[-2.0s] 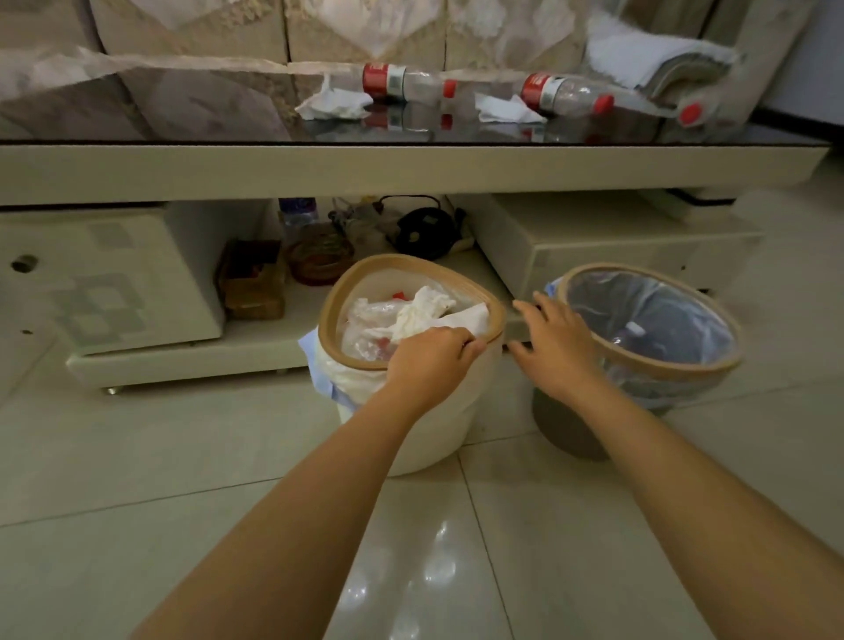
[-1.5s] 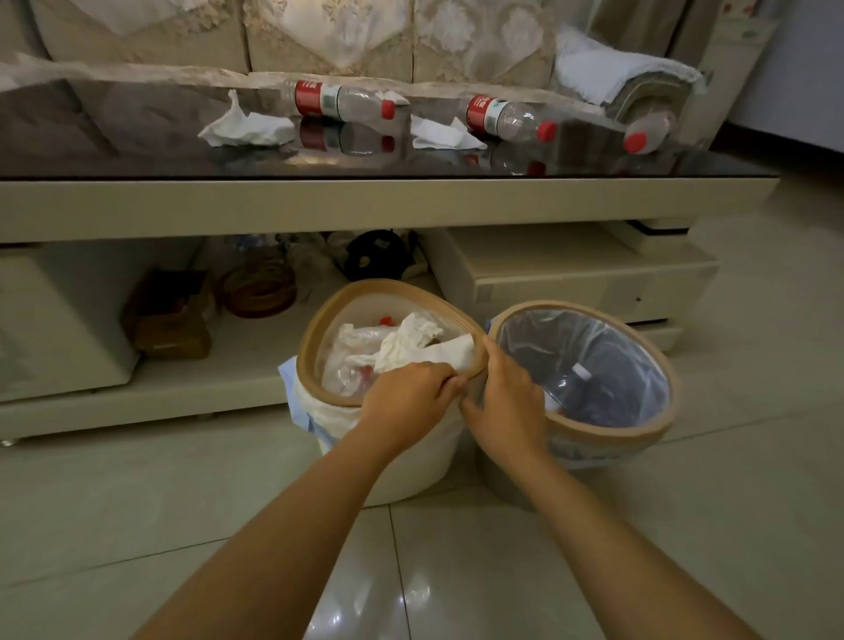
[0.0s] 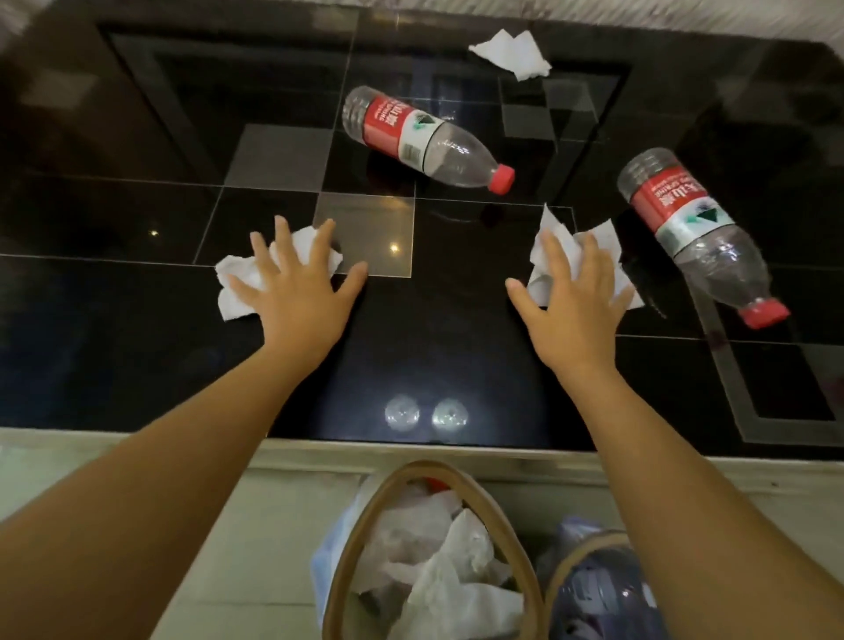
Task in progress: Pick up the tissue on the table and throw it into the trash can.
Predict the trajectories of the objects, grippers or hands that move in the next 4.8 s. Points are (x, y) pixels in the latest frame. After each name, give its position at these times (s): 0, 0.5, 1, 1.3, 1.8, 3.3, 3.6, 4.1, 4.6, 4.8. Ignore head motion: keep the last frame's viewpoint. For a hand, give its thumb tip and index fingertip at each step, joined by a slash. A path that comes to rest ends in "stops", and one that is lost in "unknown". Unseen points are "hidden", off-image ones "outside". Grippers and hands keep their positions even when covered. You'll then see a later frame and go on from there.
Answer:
crumpled white tissue: (273, 268) (356, 290) (390, 536) hidden hidden hidden hidden hidden hidden hidden
crumpled white tissue: (580, 260) (508, 271) (456, 522) hidden hidden hidden hidden hidden hidden hidden
crumpled white tissue: (513, 54) (513, 54) (513, 54) (513, 54) (513, 54) (492, 60) (497, 86) (526, 244) (585, 512) (615, 578)
left hand: (360, 265)/(327, 220) (384, 294)/(391, 271) (447, 588)/(440, 519) (467, 567)/(463, 490) (468, 271)/(438, 219) (454, 169)/(414, 140) (452, 157)/(415, 131) (453, 236)/(431, 203) (503, 330)/(475, 284) (513, 337)/(489, 290)
right hand: (515, 280)/(551, 233) (521, 299)/(506, 281) (450, 576)/(440, 524) (449, 569)/(446, 531) (546, 278)/(563, 226) (490, 65)/(496, 62) (506, 86)/(507, 84) (534, 262)/(533, 256) (609, 553)/(607, 544) (637, 612)/(633, 608)

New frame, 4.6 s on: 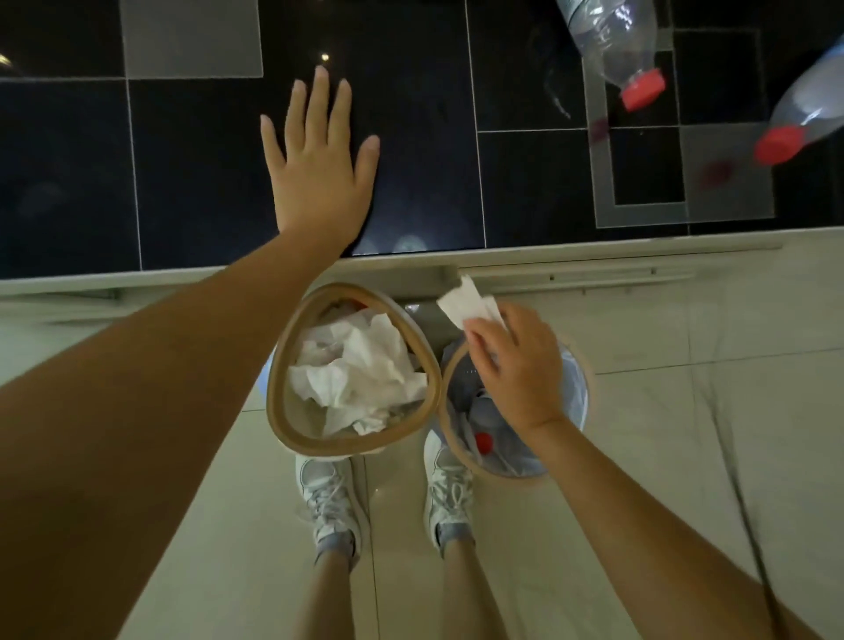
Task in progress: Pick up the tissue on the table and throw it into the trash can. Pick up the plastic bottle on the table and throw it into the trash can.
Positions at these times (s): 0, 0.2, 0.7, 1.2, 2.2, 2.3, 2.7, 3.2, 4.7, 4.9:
crumpled white tissue: (471, 307) (501, 353) (360, 339) (369, 353) stops
clear plastic bottle with red cap: (607, 24) (607, 24) (607, 24) (607, 24) (597, 101) (609, 102) (623, 119) (602, 126) (503, 372) (503, 372)
clear plastic bottle with red cap: (814, 103) (814, 103) (814, 103) (814, 103) (814, 103) (814, 103) (817, 87) (749, 144) (529, 381) (529, 381)
left hand: (370, 135)/(338, 81) (381, 143)/(355, 87) (381, 141)/(355, 87) (381, 143)/(356, 89) (708, 64)/(625, 47) (734, 39)/(644, 60) (747, 56)/(656, 73) (705, 74)/(643, 71) (574, 222)/(580, 114) (492, 117)/outside
right hand: (475, 331)/(475, 326) (502, 370)/(504, 369) (372, 363)/(366, 352) (435, 259)/(430, 221) (762, 138)/(777, 62) (780, 147)/(804, 61) outside (763, 153)/outside (634, 260)/(653, 206) (578, 184)/(607, 108)

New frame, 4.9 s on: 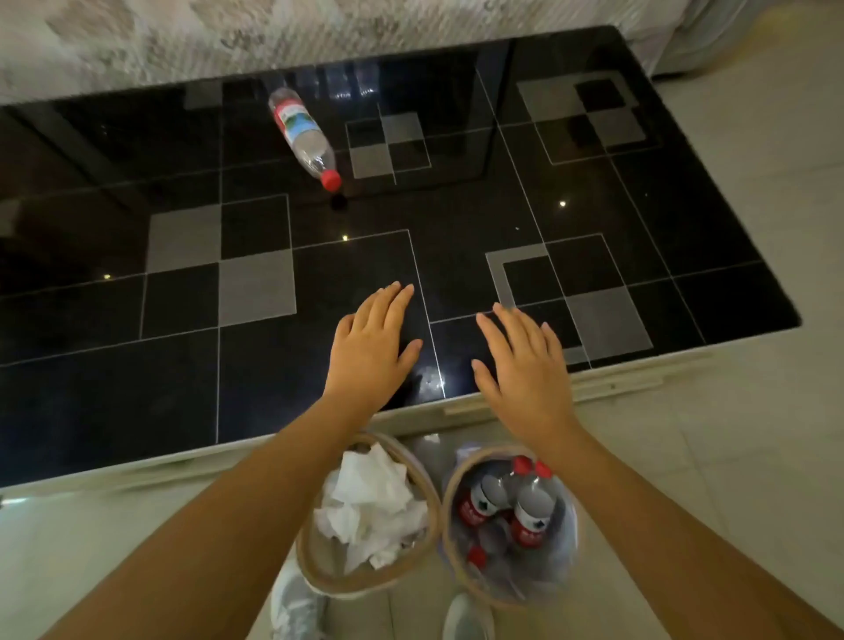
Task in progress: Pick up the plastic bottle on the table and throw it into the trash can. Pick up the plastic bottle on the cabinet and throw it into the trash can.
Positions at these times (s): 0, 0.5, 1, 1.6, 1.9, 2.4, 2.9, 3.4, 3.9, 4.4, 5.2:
clear plastic bottle with red cap: (303, 137) (303, 137) (309, 146) (335, 264) (327, 360) (417, 470) (533, 507) (489, 510) (502, 510) stops
left hand: (419, 335)/(405, 279) (304, 212)/(307, 149) (307, 176)/(334, 143) (340, 236)/(340, 215) (311, 357)/(314, 318) (401, 489)/(400, 434) (418, 525)/(430, 488) (418, 511)/(432, 465) outside/(368, 537) unknown
right hand: (479, 362)/(486, 318) (343, 252)/(356, 216) (349, 244)/(365, 215) (363, 310)/(387, 274) (363, 419)/(390, 379) (354, 491)/(416, 459) (479, 519)/(534, 509) (454, 516)/(484, 495) outside/(500, 639) unknown

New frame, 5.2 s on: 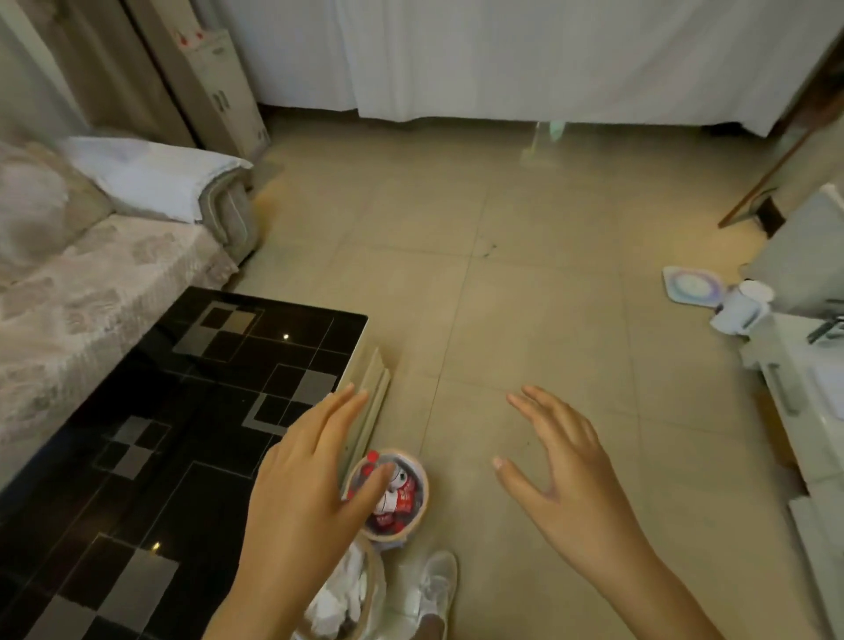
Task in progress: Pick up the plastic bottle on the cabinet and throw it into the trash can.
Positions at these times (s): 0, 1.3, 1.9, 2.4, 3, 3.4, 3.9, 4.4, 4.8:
left hand: (394, 467)/(362, 384) (524, 138)/(506, 114) (475, 88)/(461, 73) (456, 57)/(444, 45) (420, 39)/(407, 32) (387, 26)/(377, 19) (358, 20)/(347, 13) (332, 10)/(321, 4) (306, 10)/(297, 4)
right hand: (497, 461)/(504, 394) (578, 127)/(575, 110) (515, 77)/(510, 66) (482, 45)/(475, 36) (444, 23)/(436, 18) (408, 10)/(402, 6) (375, 5)/(370, 2) outside outside

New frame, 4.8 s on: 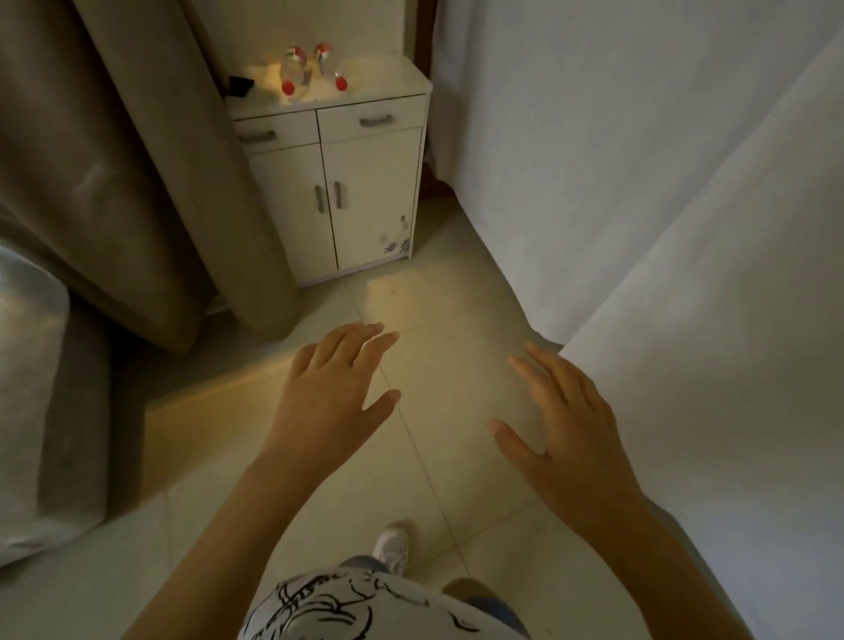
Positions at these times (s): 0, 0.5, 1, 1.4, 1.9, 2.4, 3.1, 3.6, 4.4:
clear plastic bottle with red cap: (293, 70) (293, 70) (293, 70) (293, 70) (293, 70) (292, 73) (294, 65) (285, 27) (272, 86)
clear plastic bottle with red cap: (331, 66) (331, 66) (331, 66) (331, 66) (331, 66) (333, 72) (347, 68) (318, 17) (283, 55)
left hand: (396, 394)/(389, 332) (421, 218)/(409, 181) (408, 128)/(384, 93) (355, 85)/(338, 57) (298, 71)/(308, 43) (287, 70)/(299, 50) (289, 71)/(289, 45) (301, 14)/(272, 27) (293, 69)/(239, 81)
right hand: (494, 413)/(507, 354) (495, 190)/(498, 176) (442, 115)/(439, 96) (384, 65)/(380, 46) (349, 61)/(339, 38) (356, 77)/(325, 64) (358, 71)/(337, 58) (332, 20)/(316, 22) (303, 55)/(264, 40)

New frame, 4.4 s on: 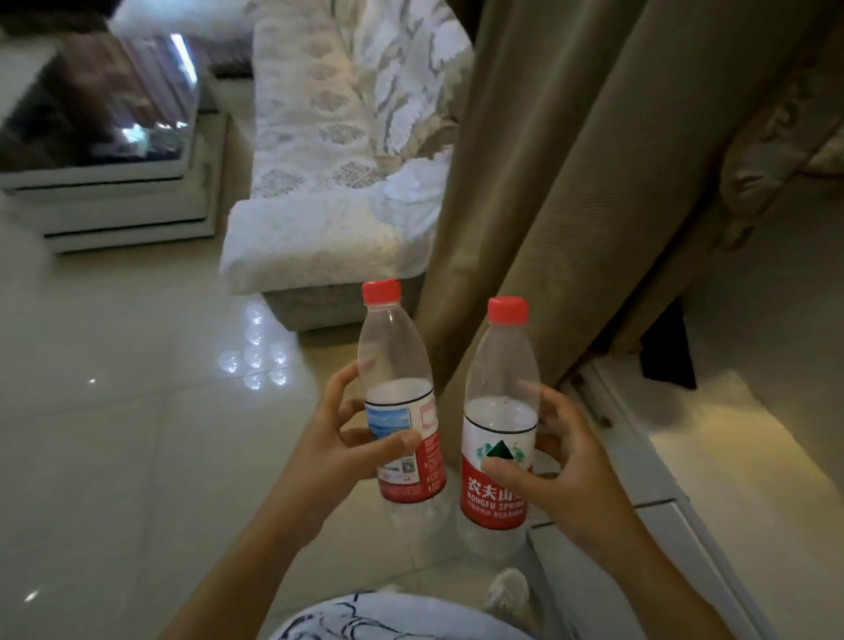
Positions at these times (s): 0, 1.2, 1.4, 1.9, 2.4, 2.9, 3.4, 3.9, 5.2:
clear plastic bottle with red cap: (400, 409) outside outside outside outside outside outside outside outside
clear plastic bottle with red cap: (500, 425) outside outside outside outside outside outside outside outside
left hand: (414, 445)/(380, 358) outside outside outside outside outside outside outside outside
right hand: (490, 467)/(518, 389) outside outside outside outside outside outside outside outside

